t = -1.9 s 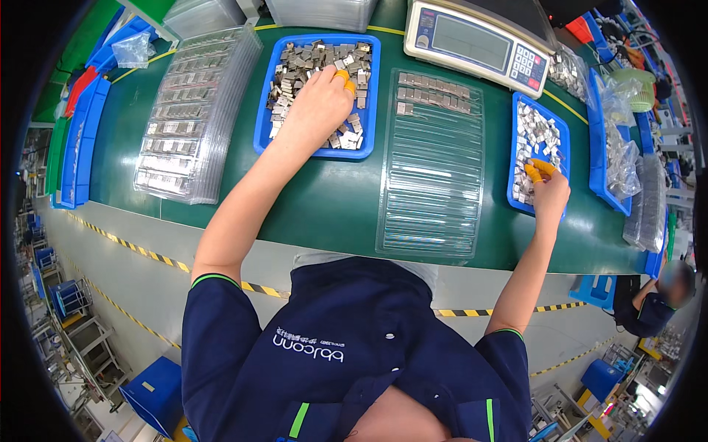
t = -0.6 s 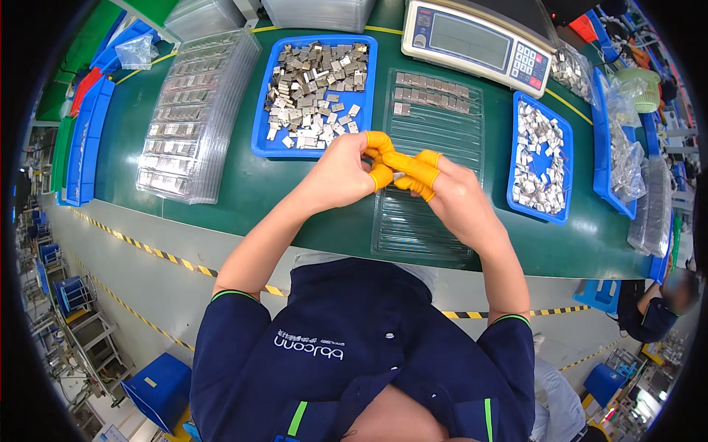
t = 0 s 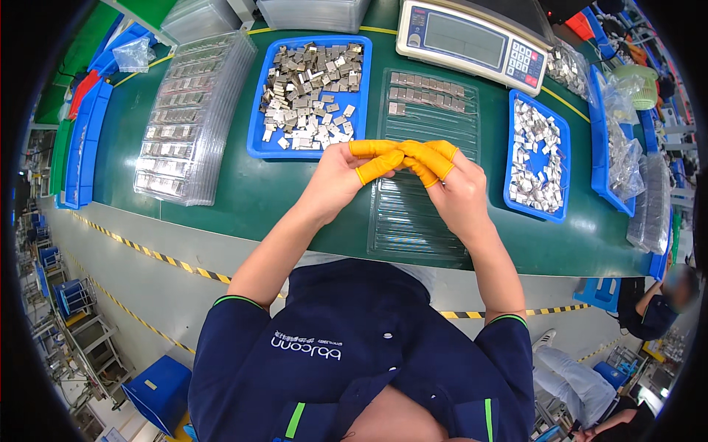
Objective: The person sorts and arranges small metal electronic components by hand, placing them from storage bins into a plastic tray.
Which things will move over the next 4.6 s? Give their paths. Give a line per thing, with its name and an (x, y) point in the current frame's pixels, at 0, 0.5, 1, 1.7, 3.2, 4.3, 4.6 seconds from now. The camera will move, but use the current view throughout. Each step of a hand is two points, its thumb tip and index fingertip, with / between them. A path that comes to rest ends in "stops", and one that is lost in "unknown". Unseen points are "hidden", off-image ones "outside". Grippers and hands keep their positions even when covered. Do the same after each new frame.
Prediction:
small metal connector shell: (403, 161) (402, 148) (403, 152) (417, 115) (409, 110) stops
small metal connector shell: hidden hidden hidden hidden hidden (335, 113) (382, 128)
small white connector insert: (402, 160) (410, 147) (410, 153) hidden hidden hidden hidden
left hand: (391, 159)/(398, 148) (388, 152)/(392, 141) (393, 159)/(394, 142) (379, 141)/(382, 129) (336, 111)/(333, 98) (333, 123)/(328, 108) (375, 138)/(374, 123)
right hand: (418, 169)/(411, 149) (419, 155)/(422, 138) (413, 164)/(416, 147) (432, 128)/(431, 113) (495, 117)/(498, 106) (532, 160)/(537, 154) (543, 143)/(546, 132)

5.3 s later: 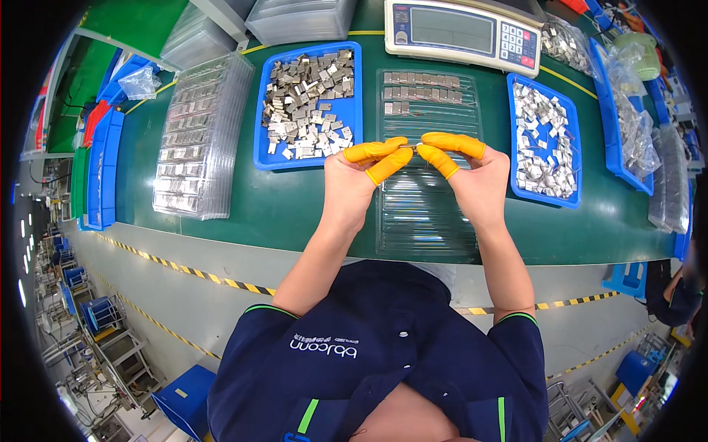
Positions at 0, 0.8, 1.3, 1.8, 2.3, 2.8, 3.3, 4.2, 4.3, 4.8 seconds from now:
small metal connector shell: (409, 146) (412, 140) (403, 146) (388, 137) (415, 103) (412, 108) stops
left hand: (401, 158)/(400, 140) (403, 149)/(393, 125) (395, 162)/(393, 148) (391, 149)/(391, 141) (357, 133)/(358, 118) (317, 129)/(313, 114) (321, 119)/(322, 110) (330, 120)/(329, 109) (330, 122)/(330, 111) (338, 114)/(339, 103)
right hand: (426, 154)/(427, 138) (422, 153)/(417, 136) (428, 161)/(418, 139) (444, 146)/(433, 126) (441, 110)/(435, 99) (485, 103)/(489, 88) (533, 149)/(542, 139) (545, 157)/(547, 151) (552, 155)/(552, 147) (549, 122)/(552, 108)

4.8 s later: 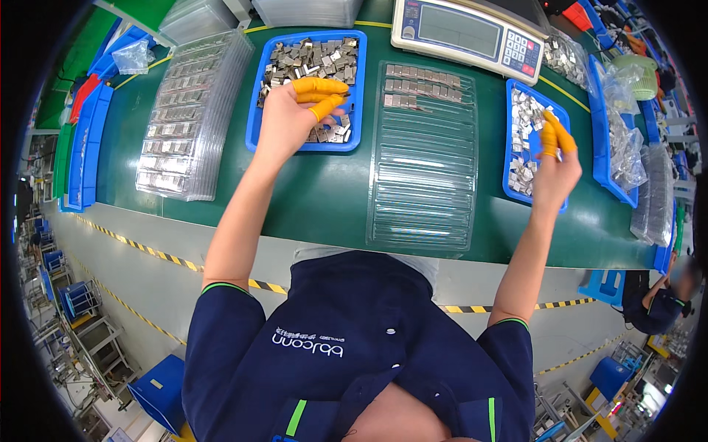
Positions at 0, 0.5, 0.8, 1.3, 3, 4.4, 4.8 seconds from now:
small metal connector shell: (345, 95) (389, 115) (390, 121) (397, 151) (420, 103) stops
small white connector insert: (549, 110) (401, 119) (398, 126) hidden hidden hidden hidden
left hand: (339, 101)/(340, 90) (377, 120)/(377, 107) (383, 131)/(382, 113) (391, 155)/(393, 122) (342, 120)/(342, 103) (391, 130)/(392, 115) (397, 137)/(397, 121)
right hand: (545, 129)/(549, 117) (410, 128)/(409, 114) (403, 139)/(407, 123) (391, 171)/(390, 144) (478, 113)/(481, 98) (425, 134)/(422, 116) (426, 139)/(431, 123)

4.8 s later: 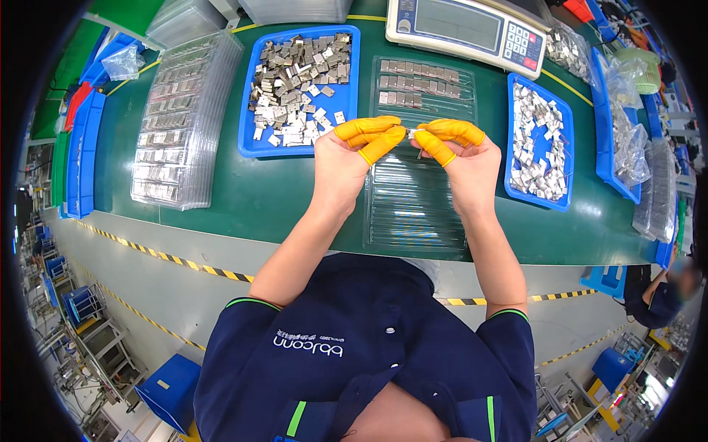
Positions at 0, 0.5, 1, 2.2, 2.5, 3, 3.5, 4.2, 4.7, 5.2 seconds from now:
small metal connector shell: (406, 131) (412, 154) (420, 129) (403, 139) (393, 130) (427, 101) stops
small white connector insert: (413, 134) (415, 156) hidden hidden hidden hidden hidden hidden hidden hidden
left hand: (393, 138)/(393, 120) (397, 152)/(394, 131) (399, 133)/(394, 123) (400, 156)/(400, 146) (394, 148)/(393, 139) (372, 127)/(381, 127) (288, 113)/(278, 89) (305, 90)/(297, 82) (315, 97)/(315, 80) (346, 102)/(343, 80)
right hand: (424, 139)/(428, 122) (408, 166)/(405, 135) (424, 145)/(424, 125) (415, 157)/(416, 142) (461, 136)/(465, 127) (444, 112)/(444, 101) (454, 109)/(457, 96) (526, 148)/(536, 134) (537, 158)/(544, 148) (528, 158)/(533, 145)

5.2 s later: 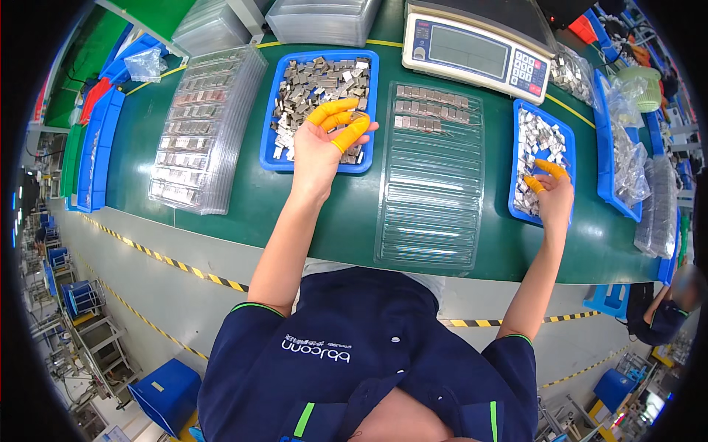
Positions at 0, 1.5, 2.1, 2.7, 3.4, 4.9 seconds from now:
small metal connector shell: (361, 116) (444, 151) (443, 154) (427, 160) hidden (444, 127)
left hand: (365, 124)/(362, 103) (435, 157)/(434, 142) (432, 165)/(431, 148) (420, 173)/(421, 154) unknown
right hand: (532, 181)/(537, 169) (456, 164)/(456, 144) (450, 168)/(451, 151) (435, 169)/(437, 158) (454, 141)/(451, 132) (517, 130)/(522, 122)

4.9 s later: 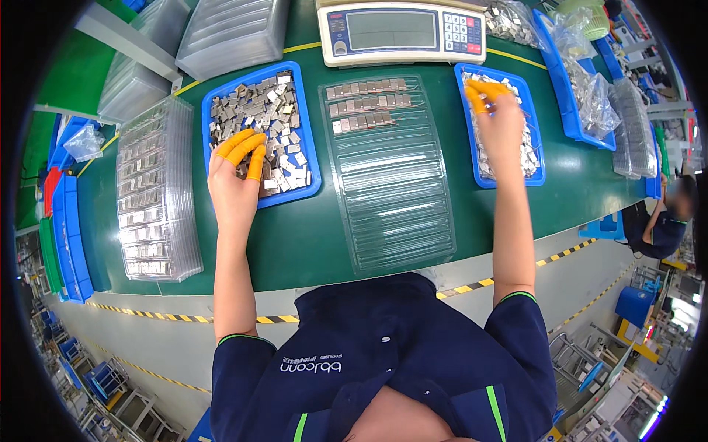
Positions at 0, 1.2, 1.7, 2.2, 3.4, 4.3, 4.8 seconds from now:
small metal connector shell: hidden (288, 120) (389, 139) (409, 147) (403, 158) (400, 116) (400, 116)
small white connector insert: hidden hidden (431, 113) (418, 143) hidden hidden hidden
left hand: (259, 155)/(258, 137) (284, 133)/(283, 115) (381, 148)/(380, 131) (400, 157)/(398, 140) (397, 185)/(398, 161) (278, 153)/(272, 136) (286, 117)/(274, 108)
right hand: (470, 96)/(473, 87) (515, 115)/(521, 104) (441, 117)/(443, 104) (425, 146)/(416, 130) (417, 164)/(414, 148) (498, 111)/(504, 97) (501, 123)/(504, 111)

